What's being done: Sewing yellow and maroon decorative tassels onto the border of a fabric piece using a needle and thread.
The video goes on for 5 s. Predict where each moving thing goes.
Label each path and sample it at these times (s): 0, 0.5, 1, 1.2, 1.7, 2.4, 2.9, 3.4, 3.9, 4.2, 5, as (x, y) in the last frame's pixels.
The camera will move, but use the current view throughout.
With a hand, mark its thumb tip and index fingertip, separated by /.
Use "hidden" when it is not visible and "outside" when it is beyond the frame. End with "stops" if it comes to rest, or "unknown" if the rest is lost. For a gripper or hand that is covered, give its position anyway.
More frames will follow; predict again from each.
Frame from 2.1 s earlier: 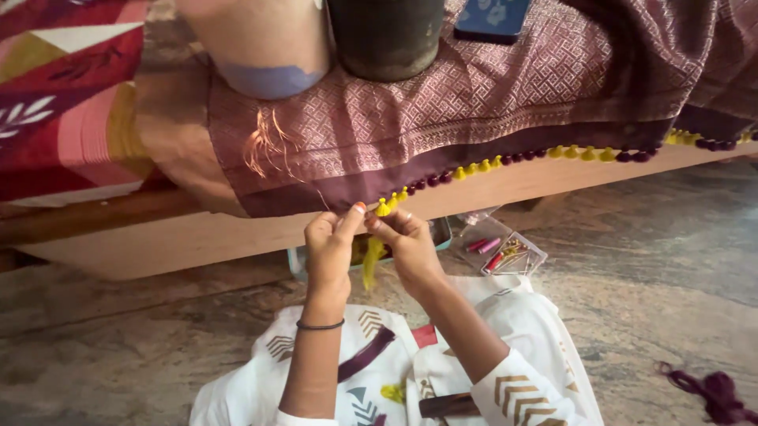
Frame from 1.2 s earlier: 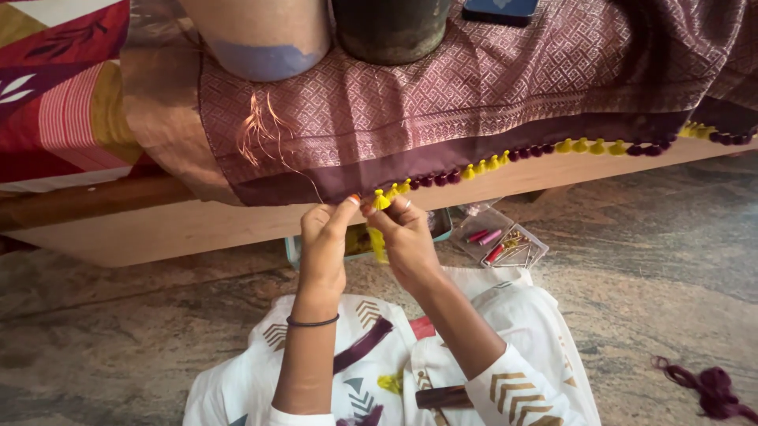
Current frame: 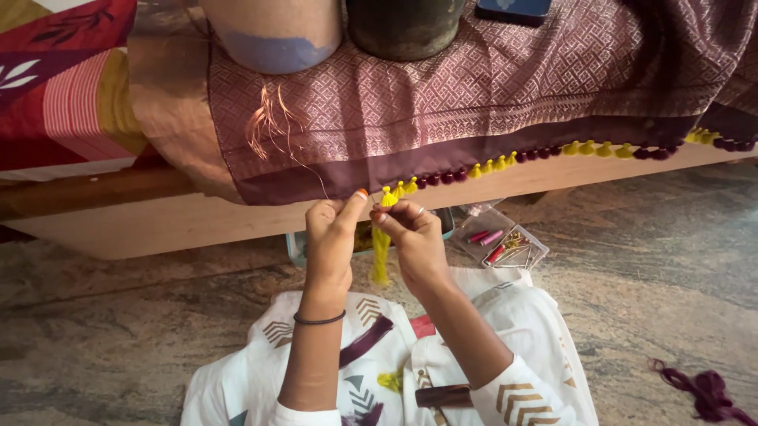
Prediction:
yellow thread bundle: (380, 251) (384, 240) (373, 217) (378, 213) (397, 231) (404, 235) (393, 231) (399, 158) (417, 111) (417, 233) (386, 221)
sewing needle: (368, 180) hidden hidden hidden (387, 176) (395, 166) (393, 159) (437, 8) hidden hidden hidden
left hand: (361, 193)/(354, 219) (359, 192)/(354, 216) (378, 199)/(365, 192) (392, 199)/(389, 185) (381, 195)/(391, 174) (386, 193)/(400, 182) (379, 197)/(396, 189) (376, 203)/(401, 197) (390, 203)/(388, 180) (380, 205)/(368, 200) (373, 202)/(364, 206)
right hand: (379, 217)/(379, 212) (376, 214)/(374, 209) (394, 192)/(389, 191) (397, 185)/(396, 180) (385, 162)/(379, 160) (399, 144)/(388, 143) (401, 122)/(392, 129) outside outside (486, 264)/(474, 276) (377, 190)/(372, 206)

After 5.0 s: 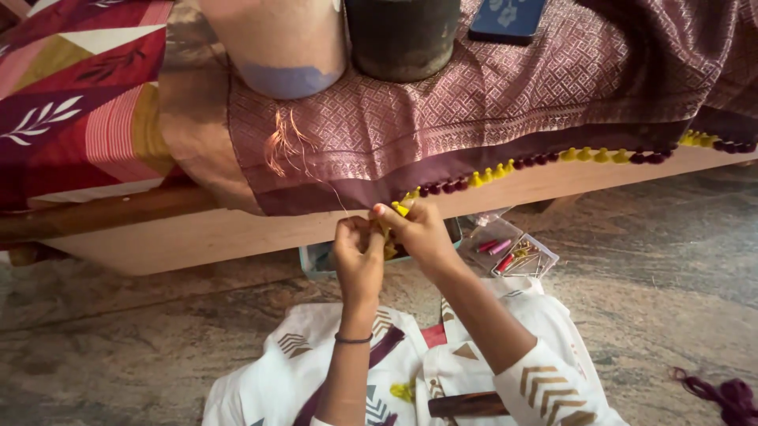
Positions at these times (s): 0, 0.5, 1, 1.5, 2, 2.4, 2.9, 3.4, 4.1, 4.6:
yellow thread bundle: (390, 240) (381, 259) (383, 250) (388, 247) (393, 255) (387, 250) (385, 241) (392, 252) (389, 247) (393, 234)
dark brown comb: (469, 405) (469, 405) (462, 414) (430, 231) (430, 216) (441, 217) (458, 244) (450, 242) (471, 413) (471, 413)
left hand: (377, 222)/(369, 226) (381, 222)/(388, 232) (378, 217)/(388, 222) (376, 215)/(385, 217) (377, 215)/(387, 218) (379, 216)/(389, 219) (375, 211)/(384, 219) (381, 216)/(392, 225) (387, 233)/(396, 230) (382, 230)/(377, 218)
right hand: (380, 211)/(376, 225) (389, 237)/(379, 238) (472, 403)/(478, 388) (451, 241)/(420, 226) (441, 235)/(415, 222) (447, 237)/(418, 225) (447, 240)/(435, 232) (438, 235)/(420, 235) (432, 279)/(424, 267) (393, 231)/(381, 234)

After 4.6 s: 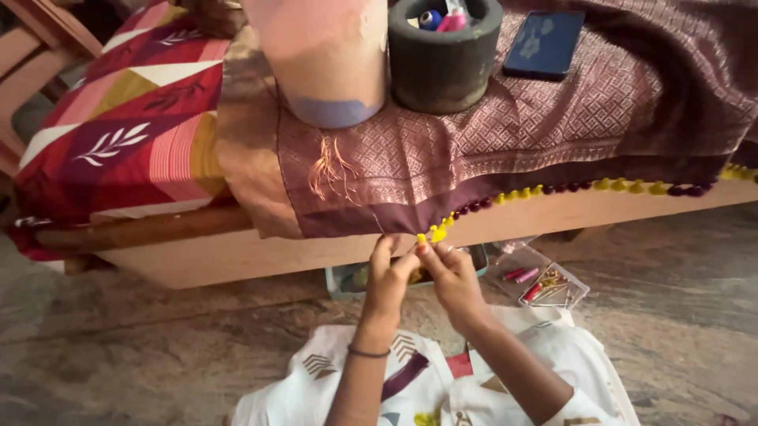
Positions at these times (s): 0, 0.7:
left hand: (409, 245)/(405, 232) (419, 248)/(421, 242)
right hand: (420, 246)/(408, 248) (411, 223)/(408, 210)

